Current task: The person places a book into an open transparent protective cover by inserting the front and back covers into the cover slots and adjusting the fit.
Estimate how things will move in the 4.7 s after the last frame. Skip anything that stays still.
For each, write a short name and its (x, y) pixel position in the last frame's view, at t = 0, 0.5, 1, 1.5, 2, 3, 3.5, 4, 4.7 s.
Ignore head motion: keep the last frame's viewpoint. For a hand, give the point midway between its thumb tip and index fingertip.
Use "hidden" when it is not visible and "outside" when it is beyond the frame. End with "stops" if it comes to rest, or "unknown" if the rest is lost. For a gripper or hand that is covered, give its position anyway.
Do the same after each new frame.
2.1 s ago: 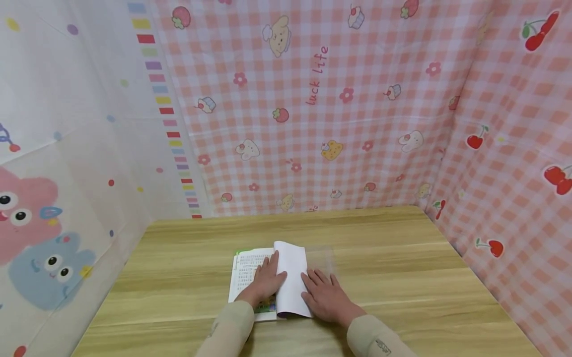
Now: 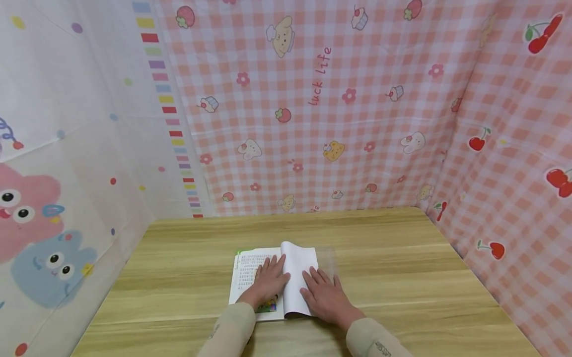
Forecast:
purple children's storybook: (274, 283) (275, 282) (277, 283) (279, 284) (281, 284) (286, 283) stops
left hand: (286, 260) (288, 262) (289, 263) (291, 268) (288, 269) (292, 274) (294, 274) (294, 276) (291, 267)

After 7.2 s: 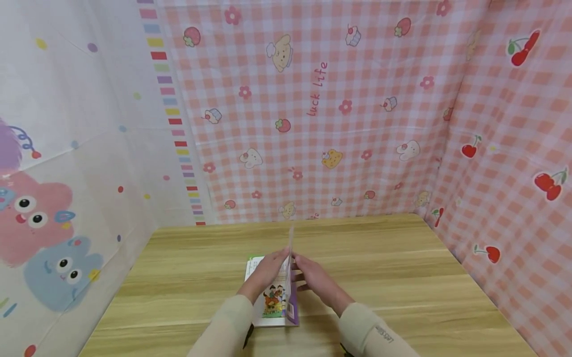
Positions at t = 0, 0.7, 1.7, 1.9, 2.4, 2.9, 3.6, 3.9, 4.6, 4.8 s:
transparent plastic book cover: (290, 275) (280, 282) (285, 290) stops
right hand: (290, 251) (286, 278) (291, 291) (291, 291) (291, 289) (291, 291) (292, 290) (292, 288) (312, 276) (322, 273)

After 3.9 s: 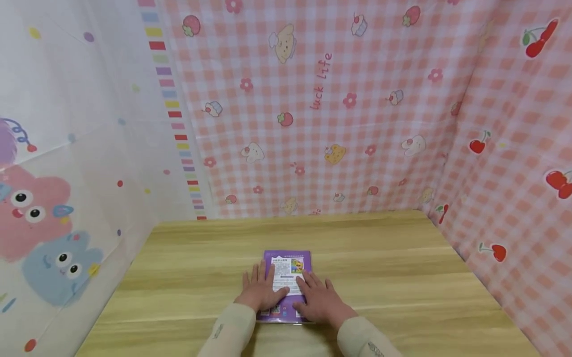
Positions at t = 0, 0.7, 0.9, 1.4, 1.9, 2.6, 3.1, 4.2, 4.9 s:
purple children's storybook: (286, 286) (288, 285) (287, 285) (277, 280) (273, 272) (319, 252) (310, 266) (299, 283) (297, 281)
transparent plastic book cover: (286, 286) (288, 285) (287, 285) (277, 280) (273, 272) (319, 252) (310, 266) (299, 283) (297, 281)
left hand: (280, 272) (298, 277) (309, 279) (300, 274) (294, 263) (309, 231) (288, 244) (291, 282) (293, 287)
right hand: (294, 285) (314, 273) (323, 270) (330, 269) (323, 271) (330, 248) (331, 256) (307, 279) (307, 276)

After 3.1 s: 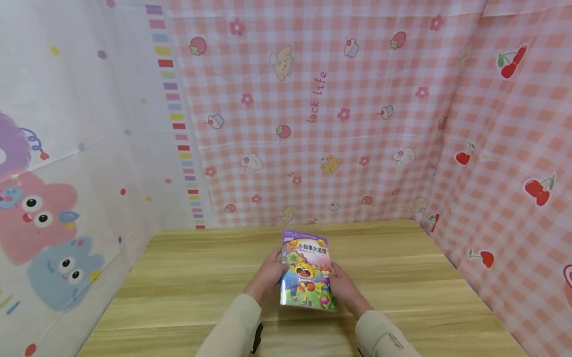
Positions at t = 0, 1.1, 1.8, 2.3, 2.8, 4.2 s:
purple children's storybook: (307, 272) (296, 289) (294, 287) (295, 287) stops
transparent plastic book cover: (307, 272) (296, 289) (294, 287) (295, 287) stops
left hand: (286, 250) (289, 288) stops
right hand: (327, 261) (304, 284) (304, 282) (303, 286) (302, 285) (308, 277)

